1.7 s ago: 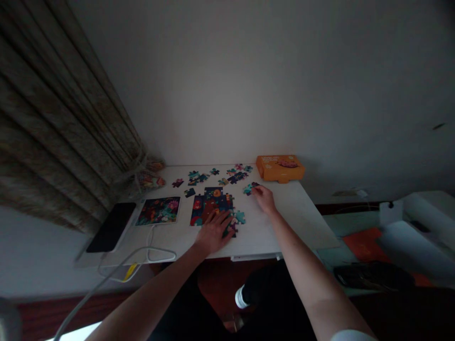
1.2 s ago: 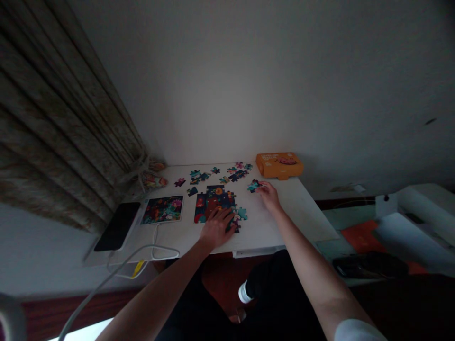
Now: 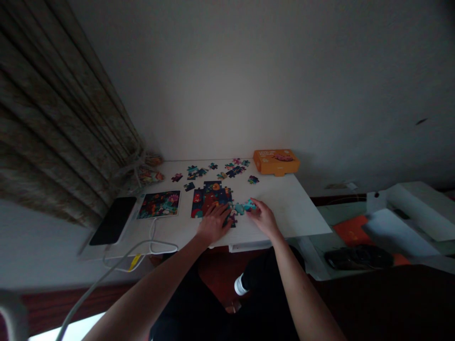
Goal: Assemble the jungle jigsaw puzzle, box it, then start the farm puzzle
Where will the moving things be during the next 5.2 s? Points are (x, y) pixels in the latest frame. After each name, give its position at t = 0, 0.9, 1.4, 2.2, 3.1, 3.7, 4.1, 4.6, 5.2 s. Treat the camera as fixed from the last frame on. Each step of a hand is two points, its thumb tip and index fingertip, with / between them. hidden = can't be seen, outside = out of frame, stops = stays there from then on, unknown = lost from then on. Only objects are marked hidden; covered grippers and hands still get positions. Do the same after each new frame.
teal jigsaw piece: (249, 206) (252, 207) (241, 195) (238, 199) stops
navy and green jigsaw piece: (253, 179) (253, 179) (253, 179) (253, 179) (253, 179) (263, 180) hidden hidden hidden
left hand: (230, 219)/(233, 210) (230, 219)/(233, 210) (230, 219)/(232, 211) (231, 218)/(234, 209) (237, 214)/(241, 205) (236, 214)/(240, 206) (237, 214)/(240, 205) (237, 214)/(241, 205) (236, 208)/(239, 204)
right hand: (248, 211)/(248, 199) (253, 208)/(252, 200) (239, 196)/(239, 190) (242, 195)/(238, 194) (253, 185)/(254, 179) (258, 183)/(262, 177) (253, 183)/(256, 178) (251, 183)/(253, 180) (250, 186)/(251, 185)

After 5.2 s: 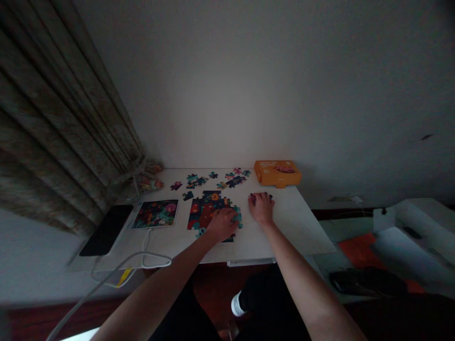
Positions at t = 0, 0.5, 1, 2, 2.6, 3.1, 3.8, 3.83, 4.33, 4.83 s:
blue patterned jigsaw piece: hidden hidden hidden (247, 197) (251, 196) (241, 193) (233, 194) (233, 194) (237, 193) (237, 193)
left hand: (235, 221)/(238, 216) (238, 186)/(236, 179) (241, 184)/(236, 178) (226, 232)/(226, 219) (224, 237)/(225, 222) (225, 236)/(225, 223) (225, 236)/(226, 224) (225, 236)/(226, 224) (225, 236)/(226, 225) (223, 234)/(224, 224)
right hand: (250, 197)/(252, 196) (253, 196)/(252, 195) (251, 196)/(252, 195) (249, 197)/(250, 198) (253, 196)/(254, 194) (243, 192)/(239, 190) (236, 193)/(232, 191) (236, 195)/(232, 193) (234, 200)/(231, 199) (238, 197)/(237, 198)

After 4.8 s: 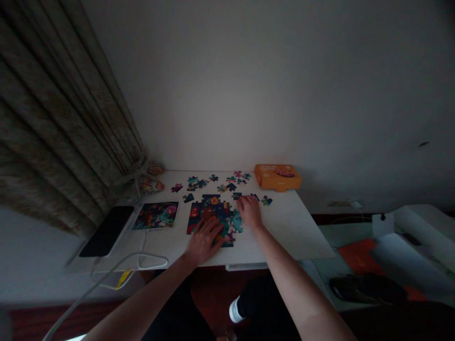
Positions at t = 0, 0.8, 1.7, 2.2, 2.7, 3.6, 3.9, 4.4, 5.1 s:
teal leafy corner jigsaw piece: (246, 176) (246, 176) (246, 176) (246, 176) (246, 176) (246, 176) (246, 176) (238, 181) (225, 190)
left hand: (223, 237)/(224, 227) (172, 191)/(177, 189) (200, 187)/(204, 184) (204, 186)/(206, 181) (210, 186)/(209, 180) (231, 194)/(232, 187) (243, 181)/(243, 177) (248, 175)/(247, 171) (230, 191)/(230, 187)

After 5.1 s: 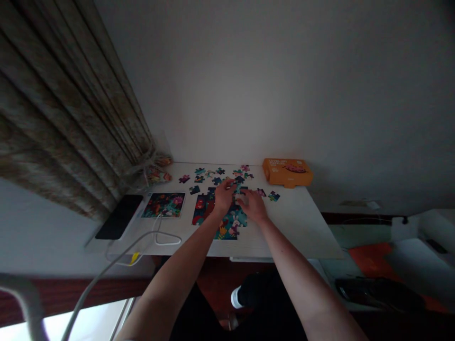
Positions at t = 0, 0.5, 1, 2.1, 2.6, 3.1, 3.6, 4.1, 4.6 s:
teal leafy corner jigsaw piece: (230, 184) (224, 214) (200, 230) hidden (194, 233) (193, 234) stops
left hand: (236, 185)/(235, 181) (221, 213)/(224, 207) (193, 237)/(193, 219) (195, 239)/(206, 231) (193, 239)/(198, 227) (195, 244)/(202, 233) (206, 232)/(208, 229) (288, 262)/(276, 249) (260, 231)/(260, 222)
right hand: (239, 199)/(239, 192) (225, 214)/(224, 208) (205, 227)/(202, 221) (213, 224)/(211, 215) (213, 224)/(212, 215) (213, 224)/(212, 215) (213, 223)/(212, 215) (216, 217)/(206, 210) (231, 212)/(227, 208)

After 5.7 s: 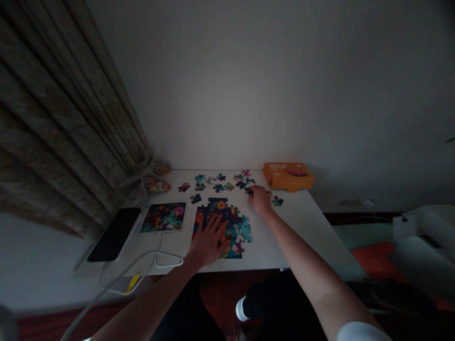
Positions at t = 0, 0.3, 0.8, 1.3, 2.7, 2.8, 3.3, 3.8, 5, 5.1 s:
dark navy corner jigsaw piece: (241, 185) (240, 185) (243, 184) (235, 210) (202, 202) stops
left hand: (228, 240)/(228, 222) (228, 240)/(228, 223) (229, 240)/(228, 224) (227, 224)/(228, 203) (202, 205)/(207, 201) (202, 205)/(207, 202) (209, 213)/(207, 202) (213, 218)/(209, 205) (227, 227)/(226, 213) (226, 227)/(226, 214)
right hand: (251, 194)/(247, 190) (240, 188)/(240, 182) (240, 189)/(238, 183) (239, 209)/(237, 205) (230, 231)/(229, 219) (230, 230)/(228, 219) (229, 231)/(228, 218) (230, 230)/(228, 219) (260, 195)/(258, 193) (261, 189)/(258, 188)

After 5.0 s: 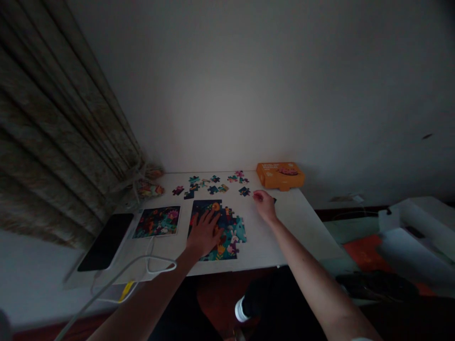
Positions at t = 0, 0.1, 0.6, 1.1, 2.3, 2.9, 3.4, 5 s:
blue patterned jigsaw piece: (245, 191) (245, 191) (245, 191) (245, 191) (240, 201) stops
left hand: (221, 228)/(221, 215) (221, 228)/(220, 215) (219, 228)/(219, 216) (219, 228)/(219, 216) (220, 227)/(220, 216) (219, 226)/(220, 216) (195, 189)/(190, 181) (174, 191)/(179, 186)
right hand: (254, 195)/(252, 194) (255, 190)/(252, 189) (247, 185)/(242, 182) (243, 197)/(243, 185) (242, 203)/(239, 199) (245, 206)/(241, 203) stops

